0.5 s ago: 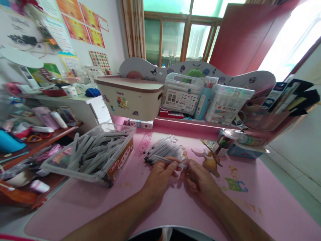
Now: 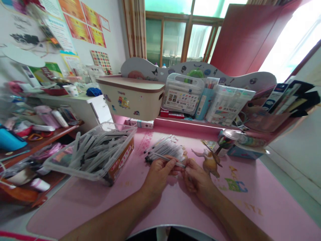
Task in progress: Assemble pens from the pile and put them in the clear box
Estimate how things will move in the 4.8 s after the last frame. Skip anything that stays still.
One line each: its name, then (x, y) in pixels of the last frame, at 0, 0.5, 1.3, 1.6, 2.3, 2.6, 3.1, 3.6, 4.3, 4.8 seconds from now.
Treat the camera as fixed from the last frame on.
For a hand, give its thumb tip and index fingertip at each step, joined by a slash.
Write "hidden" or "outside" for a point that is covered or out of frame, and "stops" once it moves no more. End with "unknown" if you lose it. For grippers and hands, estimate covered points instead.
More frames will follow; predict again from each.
translucent gel pen: (171, 161) (170, 161) (170, 161) (167, 159) (151, 150) (169, 163) (176, 179) (174, 176) (188, 187) (103, 124)
translucent gel pen: hidden hidden hidden hidden hidden hidden hidden hidden (175, 173) (171, 180)
left hand: (179, 159)/(178, 163) (177, 160)/(176, 164) (177, 160)/(176, 164) (174, 157)/(173, 161) (154, 144)/(157, 147) (178, 170)/(177, 162) (180, 171)/(184, 174) (177, 169)/(181, 167) (187, 206)/(190, 203) (101, 132)/(100, 135)
right hand: (185, 165)/(185, 169) (187, 162)/(184, 173) (186, 162)/(183, 173) (182, 168)/(186, 171) (186, 191)/(191, 195) (183, 181)/(186, 184) (192, 170)/(188, 168) (184, 176)/(177, 170) (188, 169)/(180, 162) (186, 172)/(181, 173)

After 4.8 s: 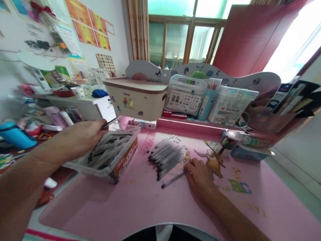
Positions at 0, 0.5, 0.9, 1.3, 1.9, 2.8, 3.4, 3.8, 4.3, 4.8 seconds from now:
translucent gel pen: (174, 179) (173, 179) (174, 173) (183, 154) (177, 164) (175, 163) (177, 191) (179, 169) (176, 160) (175, 160)
left hand: (107, 131)/(106, 134) (102, 137)/(96, 140) (147, 154)/(149, 155) (180, 160)/(169, 141) (183, 164)/(183, 174) (182, 162)/(182, 169) (194, 180)/(192, 180) (189, 174)/(190, 162) (179, 156)/(182, 161) (179, 157)/(181, 161)
right hand: (189, 172)/(184, 173) (189, 173)/(184, 174) (190, 173)/(186, 174) (189, 164)/(190, 164) (183, 174)/(181, 182) (183, 170)/(179, 179) (192, 160)/(194, 172) (193, 158)/(196, 170) (189, 164)/(191, 165) (190, 161)/(190, 169)

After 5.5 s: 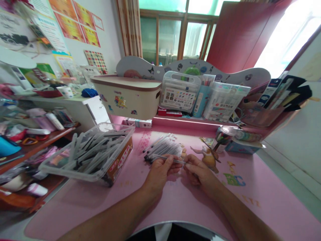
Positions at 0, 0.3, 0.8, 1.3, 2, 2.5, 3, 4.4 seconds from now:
translucent gel pen: (170, 159) (168, 157) (166, 156) (162, 155) (174, 177) (174, 175) (175, 174) hidden
left hand: (176, 155)/(178, 160) (172, 153)/(174, 158) (168, 151)/(173, 158) (175, 157)/(170, 153) (182, 172)/(182, 168) (179, 180)/(181, 166) (180, 175)/(181, 163) (118, 129)/(123, 130)
right hand: (185, 163)/(186, 165) (183, 162)/(188, 169) (182, 167)/(188, 172) (192, 155)/(192, 161) (191, 169)/(191, 162) (181, 173)/(172, 167) (181, 176)/(169, 164) (182, 174)/(176, 163)

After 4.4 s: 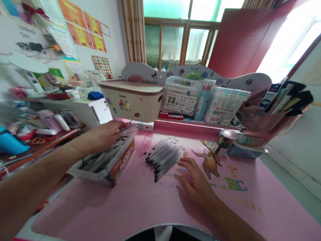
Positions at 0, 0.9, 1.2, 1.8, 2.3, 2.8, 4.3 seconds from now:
translucent gel pen: (168, 169) (168, 169) (168, 169) hidden hidden (174, 169) (174, 192)
left hand: (121, 131)/(126, 131) (114, 137)/(126, 136) (144, 159)/(156, 157) (164, 168)/(168, 164) (163, 168)/(168, 166) (166, 172)/(174, 172) (188, 178)/(187, 187)
right hand: (182, 176)/(177, 166) (182, 177)/(176, 167) (182, 176)/(176, 168) (182, 177)/(174, 170) (182, 175)/(175, 172) (185, 170)/(178, 169) (187, 164)/(186, 166)

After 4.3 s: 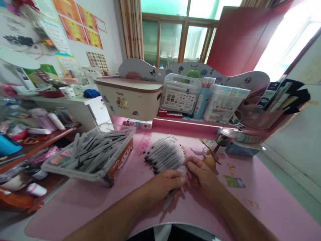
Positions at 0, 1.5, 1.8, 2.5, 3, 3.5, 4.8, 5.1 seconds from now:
translucent gel pen: (174, 191) (171, 161) (170, 161) (171, 161) (169, 160) (159, 160) (177, 192) (176, 180)
left hand: (187, 176)/(187, 185) (175, 158)/(175, 161) (175, 158)/(175, 162) (175, 158)/(176, 162) (169, 156)/(171, 160) (154, 147)/(160, 153) (183, 172)/(185, 176) (183, 174)/(183, 176)
right hand: (187, 162)/(185, 165) (185, 164)/(186, 168) (184, 166)/(186, 169) (184, 161)/(185, 172) (188, 172)/(188, 166) (188, 189)/(189, 189) (179, 181)/(174, 185) (178, 185)/(173, 188)

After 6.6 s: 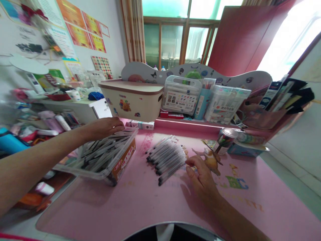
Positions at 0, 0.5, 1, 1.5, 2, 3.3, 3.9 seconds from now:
translucent gel pen: (172, 173) (172, 173) (177, 169) (179, 167) (180, 163) (176, 164) (175, 162)
left hand: (123, 128)/(122, 129) (136, 130)/(139, 132) (169, 178)/(172, 178) (170, 175)/(174, 176) (186, 166)/(188, 167) (179, 164)/(179, 168) (179, 164)/(180, 169)
right hand: (189, 168)/(186, 166) (189, 168)/(183, 168) (188, 170)/(183, 168) (186, 171)/(181, 166) (182, 172)/(175, 171) (180, 172)/(178, 178) (179, 171)/(178, 178)

